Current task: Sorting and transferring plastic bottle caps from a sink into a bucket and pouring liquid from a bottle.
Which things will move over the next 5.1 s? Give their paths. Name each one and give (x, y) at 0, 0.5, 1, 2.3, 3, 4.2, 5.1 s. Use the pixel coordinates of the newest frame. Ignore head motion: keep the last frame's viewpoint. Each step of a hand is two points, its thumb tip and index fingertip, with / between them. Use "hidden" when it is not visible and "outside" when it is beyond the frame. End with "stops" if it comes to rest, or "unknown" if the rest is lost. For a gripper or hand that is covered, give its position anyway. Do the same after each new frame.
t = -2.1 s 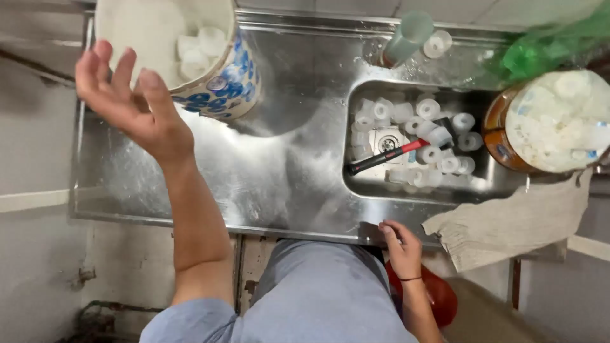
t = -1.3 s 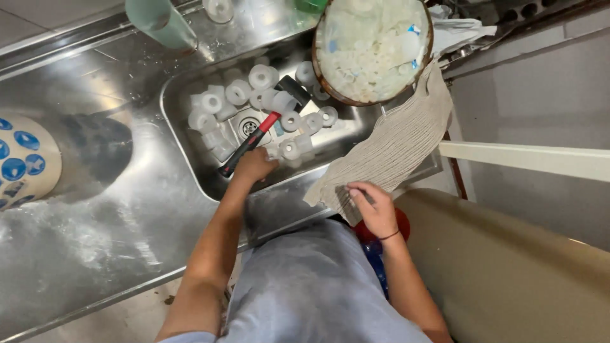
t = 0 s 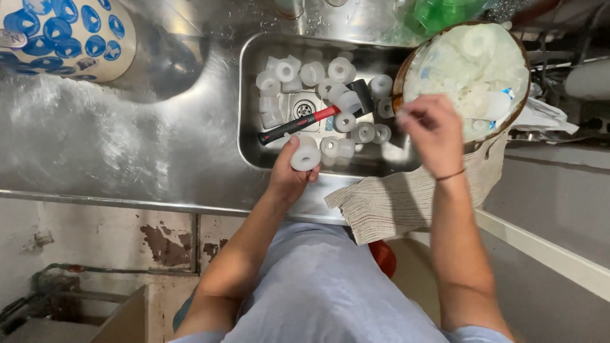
translucent white plastic cap: (305, 155) (289, 163) (202, 159) hidden hidden hidden hidden
translucent white plastic cap: (330, 147) (330, 147) (330, 147) hidden (318, 139) (313, 167) (262, 163)
left hand: (295, 136)/(315, 149) (285, 146)/(295, 163) (202, 154)/(215, 165) (341, 143)/(348, 137) (320, 152)/(314, 149) (300, 161)/(321, 159) (250, 150)/(267, 163)
right hand: (403, 117)/(404, 106) (277, 176)/(282, 142) (188, 174)/(189, 153) (324, 206)/(321, 196) (446, 129)/(445, 120) (449, 100)/(445, 91) (260, 182)/(271, 171)

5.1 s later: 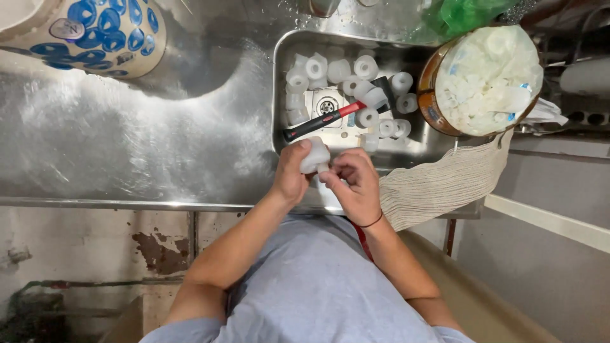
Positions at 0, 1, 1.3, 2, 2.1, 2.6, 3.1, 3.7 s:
translucent white plastic cap: (314, 155) (128, 104) outside hidden hidden hidden hidden hidden
translucent white plastic cap: (369, 142) (369, 142) (369, 142) (369, 142) (366, 143) (348, 138) (350, 141) (341, 155)
left hand: (306, 142)/(320, 155) (155, 118)/(75, 102) outside (364, 146)/(358, 148) (361, 145)/(361, 147) (343, 146)/(350, 142) (347, 125)/(355, 156) (345, 137)/(349, 158)
right hand: (325, 172)/(337, 161) (284, 149)/(289, 123) (324, 182)/(326, 169) (410, 190)/(408, 180) (425, 183)/(422, 174) (470, 81)/(478, 74) (467, 84)/(464, 84) (360, 164)/(372, 156)

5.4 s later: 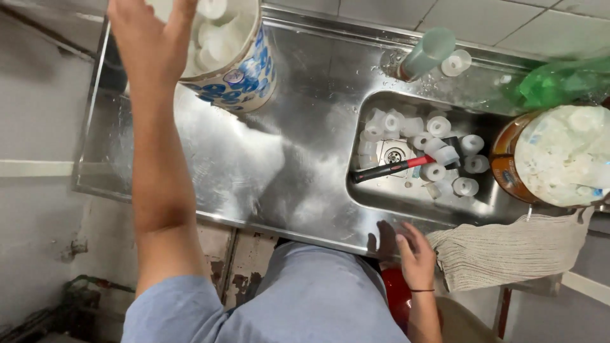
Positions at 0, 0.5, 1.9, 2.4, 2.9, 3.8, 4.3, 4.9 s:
translucent white plastic cap: (367, 162) hidden (411, 193) (406, 190) (360, 198) (328, 195) (342, 219) (249, 113)
small white plastic plug: hidden hidden (528, 173) (422, 198) hidden hidden hidden hidden
right hand: (399, 235)/(403, 221) (454, 244)/(455, 232) (528, 176)/(532, 167) (422, 202)/(427, 195) (359, 203)/(363, 177) (362, 207)/(374, 187) (354, 210)/(353, 204) (378, 236)/(373, 230)

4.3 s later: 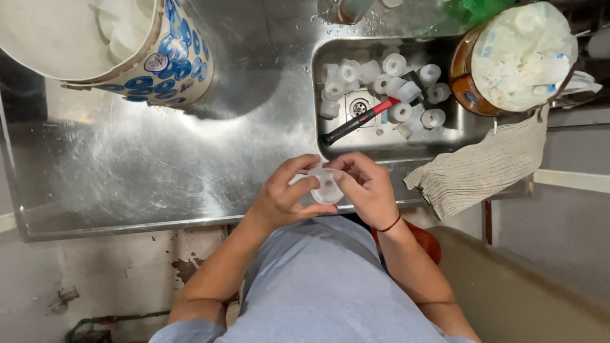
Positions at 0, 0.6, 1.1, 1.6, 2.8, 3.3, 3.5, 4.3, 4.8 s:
translucent white plastic cap: (327, 185) (189, 99) hidden hidden hidden hidden hidden hidden hidden
translucent white plastic cap: hidden hidden hidden hidden (422, 131) (395, 145) (372, 149) (204, 115) hidden
left hand: (336, 206)/(318, 185) (204, 127)/(169, 114) (247, 91)/(241, 84) (355, 92)/(352, 82) (418, 118)/(424, 132) (391, 129)/(393, 148) (364, 136)/(367, 148) (227, 127)/(174, 107) (195, 130)/(185, 118)
right hand: (335, 172)/(333, 167) (366, 190)/(359, 187) (386, 198)/(380, 192) (459, 190)/(453, 184) (447, 146)/(461, 137) (401, 155)/(415, 141) (375, 159)/(375, 129) (316, 170)/(318, 141) (364, 193)/(359, 181)

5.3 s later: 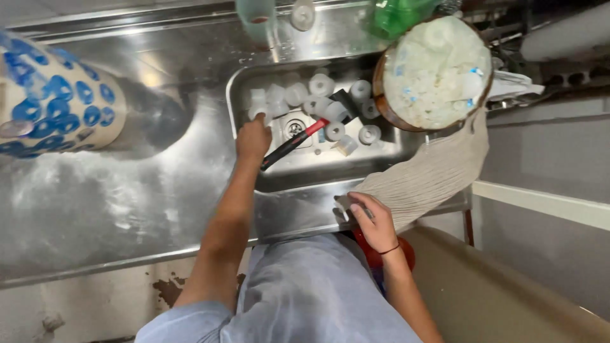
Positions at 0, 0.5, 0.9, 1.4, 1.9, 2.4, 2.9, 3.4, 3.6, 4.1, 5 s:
translucent white plastic cap: (260, 113) (304, 148) (293, 159) (283, 179) (198, 226) (121, 249) outside hidden hidden hidden hidden
translucent white plastic cap: hidden hidden (263, 119) (263, 119) (263, 119) (263, 119) (263, 119) (263, 119) (259, 118) (300, 175) (323, 174)
left hand: (266, 128)/(262, 118) (290, 160)/(294, 159) (279, 156)/(306, 162) (291, 166)/(300, 181) (248, 189)/(259, 208) (189, 208)/(194, 208) outside (271, 152)/(258, 129) (276, 140)/(255, 124) (306, 189)/(294, 172) (312, 166)/(323, 185)
right hand: (353, 204)/(349, 192) (396, 94)/(398, 82) (386, 123)/(373, 113) (301, 186)/(300, 181) (240, 216)/(238, 184) (199, 217)/(201, 188) (271, 222)/(269, 209) (325, 207)/(322, 194) (359, 198)/(357, 186) (429, 94)/(426, 85) (406, 100)/(406, 87)

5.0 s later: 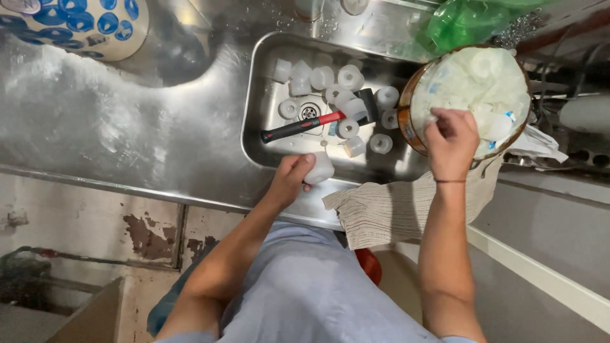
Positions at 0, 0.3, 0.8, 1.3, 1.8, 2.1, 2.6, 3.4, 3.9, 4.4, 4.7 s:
translucent white plastic cap: (318, 168) (312, 160) (258, 169) (159, 169) hidden hidden hidden hidden hidden hidden hidden
translucent white plastic cap: (300, 86) (300, 86) (300, 86) (300, 86) (300, 86) (300, 86) (295, 89) (292, 154) (282, 167) (236, 175) (202, 184)
small white plastic plug: (431, 116) (323, 170) hidden hidden hidden hidden hidden hidden hidden hidden hidden
small white plastic plug: hidden hidden hidden hidden hidden hidden hidden hidden (324, 171) (228, 188) hidden
left hand: (311, 156)/(315, 178) (305, 142)/(314, 165) (259, 155)/(263, 176) (149, 169)/(151, 154) outside (205, 139)/(206, 128) (305, 99)/(282, 87) (299, 163)/(289, 154) (272, 149)/(294, 166) (239, 160)/(240, 182) (213, 163)/(216, 191)
right hand: (425, 123)/(430, 110) (328, 175)/(331, 165) (243, 182)/(249, 151) (171, 183)/(179, 146) (234, 203)/(238, 187) (256, 203)/(253, 206) (343, 216)/(339, 217) (439, 118)/(442, 112) (326, 174)/(330, 164) (228, 190)/(236, 187) (185, 191)/(190, 158)

